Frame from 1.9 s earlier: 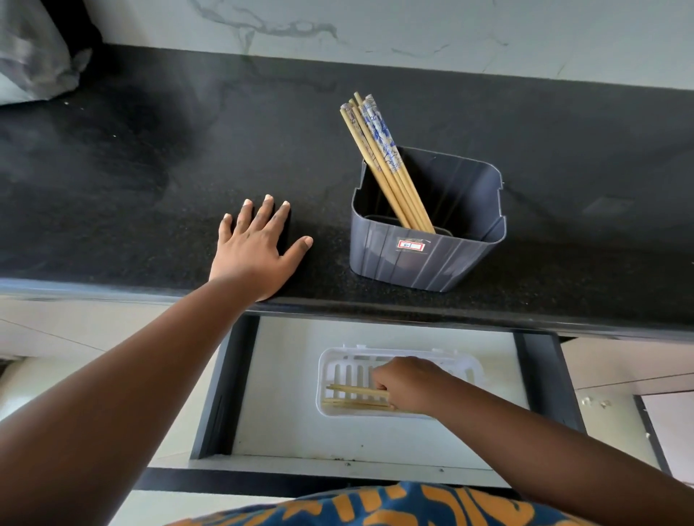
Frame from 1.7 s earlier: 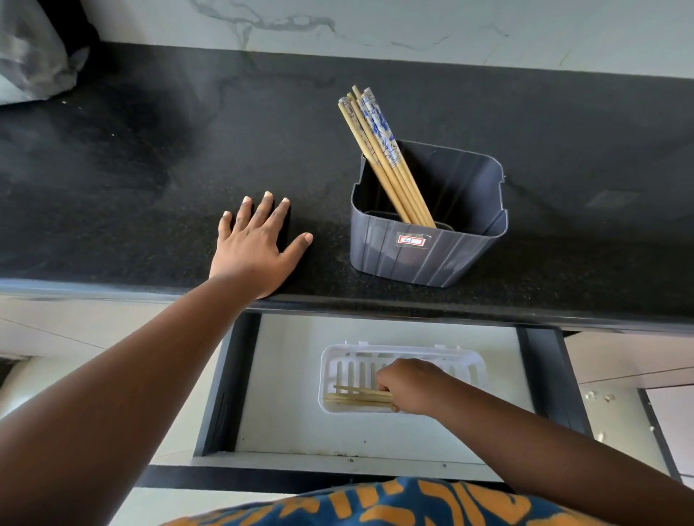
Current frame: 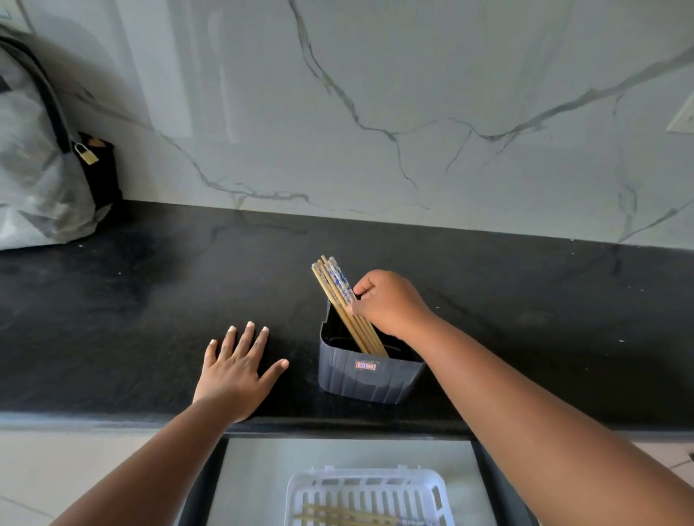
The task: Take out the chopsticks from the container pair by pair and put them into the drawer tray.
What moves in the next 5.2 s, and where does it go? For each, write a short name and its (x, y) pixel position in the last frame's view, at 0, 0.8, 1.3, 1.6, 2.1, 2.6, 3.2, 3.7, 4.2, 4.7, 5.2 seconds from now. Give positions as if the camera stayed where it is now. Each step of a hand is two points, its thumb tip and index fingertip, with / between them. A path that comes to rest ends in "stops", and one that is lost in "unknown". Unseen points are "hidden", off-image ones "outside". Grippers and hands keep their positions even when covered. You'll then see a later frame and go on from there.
pair of wooden chopsticks with blue-white ends: hidden hidden hidden (350, 309) (359, 303) (412, 232) (426, 253) (424, 270) (414, 286) (394, 322) (373, 474)
left hand: (284, 359)/(263, 323) (284, 358)/(263, 322) (283, 358)/(262, 321) (284, 358)/(262, 321) (281, 359)/(262, 321) (307, 296)/(301, 253) (417, 195)/(423, 187) (434, 217)/(427, 220) (423, 228)/(418, 230) (406, 259)/(401, 262) (293, 326)/(286, 312)
right hand: (347, 307)/(353, 295) (347, 312)/(360, 299) (344, 315)/(358, 304) (346, 316)/(359, 308) (358, 311)/(366, 318) (414, 210)/(406, 210) (423, 233)/(413, 222) (412, 246)/(405, 241) (399, 263)/(392, 253) (379, 306)/(378, 301) (368, 473)/(367, 481)

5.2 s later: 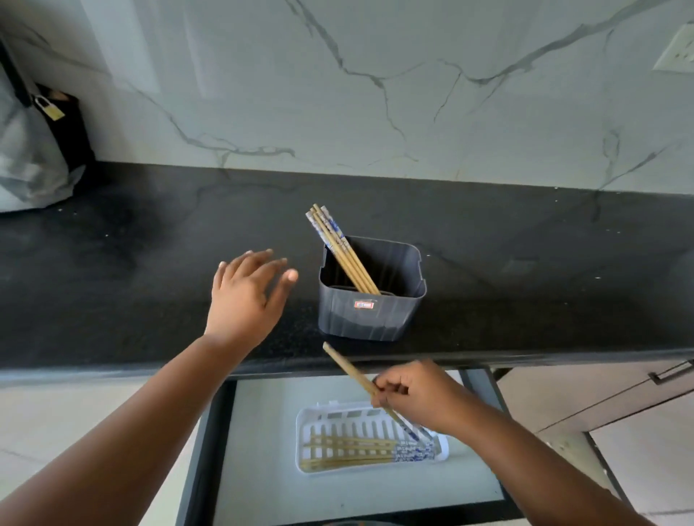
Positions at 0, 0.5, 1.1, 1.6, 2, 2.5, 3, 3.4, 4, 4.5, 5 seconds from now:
pair of wooden chopsticks with blue-white ends: (377, 393) (368, 416) (371, 428) (369, 437) (384, 430) (384, 430) hidden hidden hidden hidden hidden
pair of wooden chopsticks with blue-white ends: hidden hidden hidden hidden hidden hidden hidden (351, 253) (404, 184) (450, 182) (445, 203)
left hand: (293, 272)/(284, 261) (288, 317)/(262, 285) (288, 316)/(261, 285) (289, 316)/(261, 284) (288, 317)/(261, 284) (287, 312)/(261, 283) (285, 312)/(260, 283) (284, 311)/(259, 282) (315, 268)/(314, 227) (420, 169)/(444, 158) (460, 148)/(456, 141)
right hand: (372, 398)/(370, 404) (372, 420)/(378, 427) (374, 432)/(360, 428) (371, 435)/(356, 436) (347, 430)/(338, 422) (358, 251)/(360, 250) (345, 262)/(356, 254) (339, 269)/(359, 261) (395, 157)/(399, 153) (440, 159)/(436, 155) (430, 187)/(430, 182)

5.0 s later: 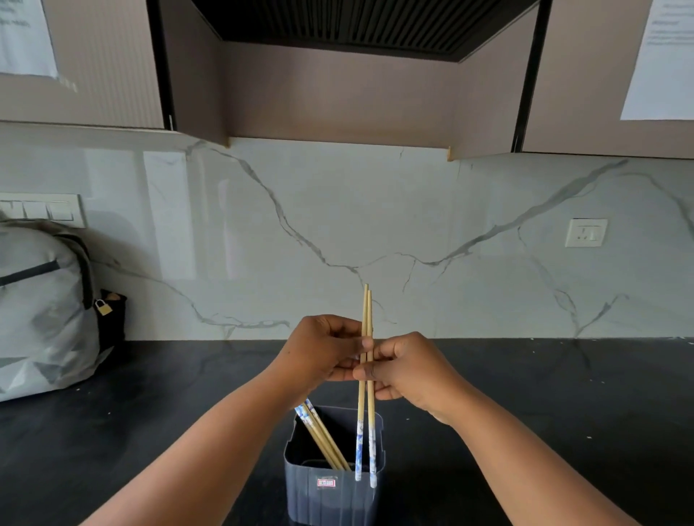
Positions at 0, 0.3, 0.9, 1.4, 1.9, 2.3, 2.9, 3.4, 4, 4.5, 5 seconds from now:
pair of wooden chopsticks with blue-white ends: (367, 384) (359, 392) (343, 453) outside outside outside outside outside outside hidden hidden
pair of wooden chopsticks with blue-white ends: hidden hidden hidden (310, 426) (310, 426) (310, 426) (310, 426) (310, 426) (310, 426) (309, 427) (320, 407)
left hand: (370, 344)/(369, 337) (371, 359)/(366, 353) (323, 381)/(322, 388) (251, 504)/(236, 467) (251, 504)/(237, 464) (251, 503)/(237, 464) (250, 503)/(237, 465) (251, 504)/(237, 464) (250, 505)/(237, 463) (251, 514)/(233, 496) (254, 517)/(240, 485)
right hand: (355, 372)/(355, 367) (348, 377)/(349, 371) (336, 442)/(334, 440) outside outside outside outside outside outside (309, 430)/(318, 420) (311, 401)/(325, 408)

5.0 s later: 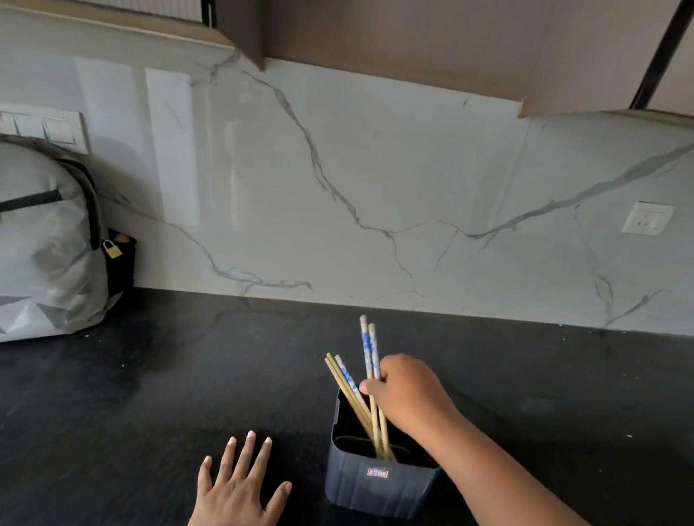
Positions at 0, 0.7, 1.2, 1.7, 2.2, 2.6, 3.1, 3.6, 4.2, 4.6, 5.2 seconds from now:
pair of wooden chopsticks with blue-white ends: (375, 390) (406, 392) (466, 377) (431, 323) (419, 327) (400, 390) outside outside outside outside hidden
left hand: (287, 492)/(269, 455) (404, 390)/(423, 372) (467, 379)/(495, 377) (439, 289)/(440, 286) (431, 281)/(426, 283) (417, 304)/(383, 331) (300, 465)/(272, 424) (302, 465)/(274, 422) stops
right hand: (364, 383)/(381, 393) (429, 352)/(416, 363) (448, 361)/(425, 401) (425, 342)/(418, 337) (409, 349)/(406, 346) (397, 424)/(394, 415) outside outside outside outside (367, 424)/(376, 428)

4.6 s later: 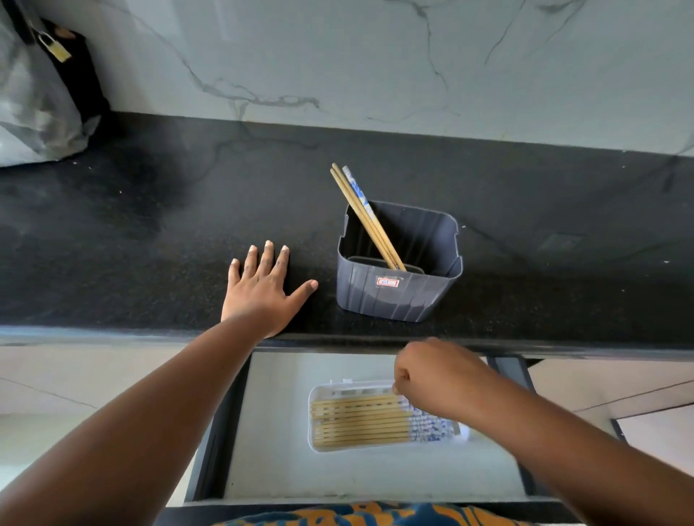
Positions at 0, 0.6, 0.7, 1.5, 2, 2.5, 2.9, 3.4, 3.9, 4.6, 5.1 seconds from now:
pair of wooden chopsticks with blue-white ends: (372, 220) (376, 227) (376, 227) (420, 151) (450, 119) (448, 100) (434, 159) (427, 196) (427, 173) (449, 138) (462, 138)
left hand: (314, 280)/(285, 243) (312, 279)/(282, 241) (312, 278)/(281, 240) (313, 282)/(280, 242) (409, 162)/(440, 118) outside (452, 52)/(446, 61) (462, 103)/(465, 88) (418, 79)/(412, 103) (427, 152)/(444, 184) (494, 118)/(500, 126)
right hand: (401, 382)/(417, 397) (379, 241)/(389, 246) (378, 245)/(386, 247) (409, 154)/(412, 153) (448, 75)/(430, 87) (460, 88)/(447, 77) (425, 139)/(418, 128) (419, 165)/(410, 156) (463, 183)/(435, 154) (464, 80)/(438, 59) outside

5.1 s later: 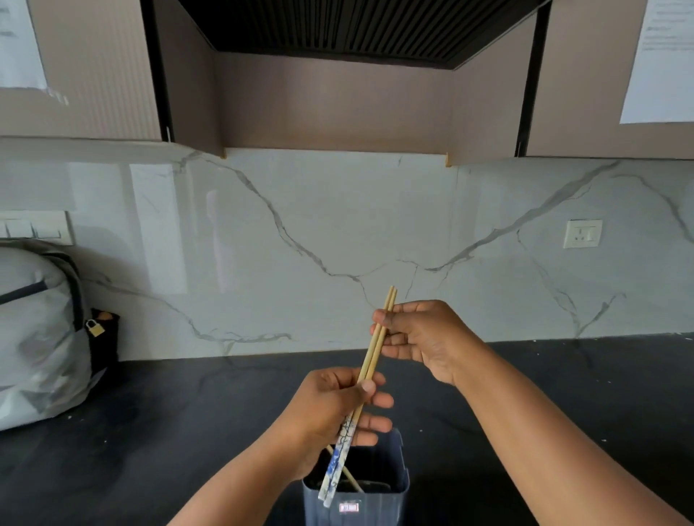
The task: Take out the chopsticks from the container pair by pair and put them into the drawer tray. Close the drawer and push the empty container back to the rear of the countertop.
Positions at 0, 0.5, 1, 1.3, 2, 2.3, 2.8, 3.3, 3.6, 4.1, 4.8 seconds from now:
pair of wooden chopsticks with blue-white ends: (359, 396) (354, 523) outside outside outside hidden hidden hidden hidden hidden hidden
single wooden chopstick: (349, 476) (349, 476) (349, 476) (349, 476) (349, 476) (349, 476) (321, 431) outside outside outside hidden
left hand: (373, 383)/(382, 383) (291, 424)/(281, 436) (270, 520)/(246, 480) (270, 519)/(246, 481) (268, 523)/(245, 482) (269, 523)/(244, 482) (269, 518)/(245, 477) (269, 521)/(245, 480) (269, 521)/(245, 481) (263, 524)/(251, 489) outside
right hand: (373, 316)/(372, 322) (321, 479)/(321, 479) outside outside outside (328, 414)/(325, 422) (325, 432)/(329, 437) outside outside outside outside

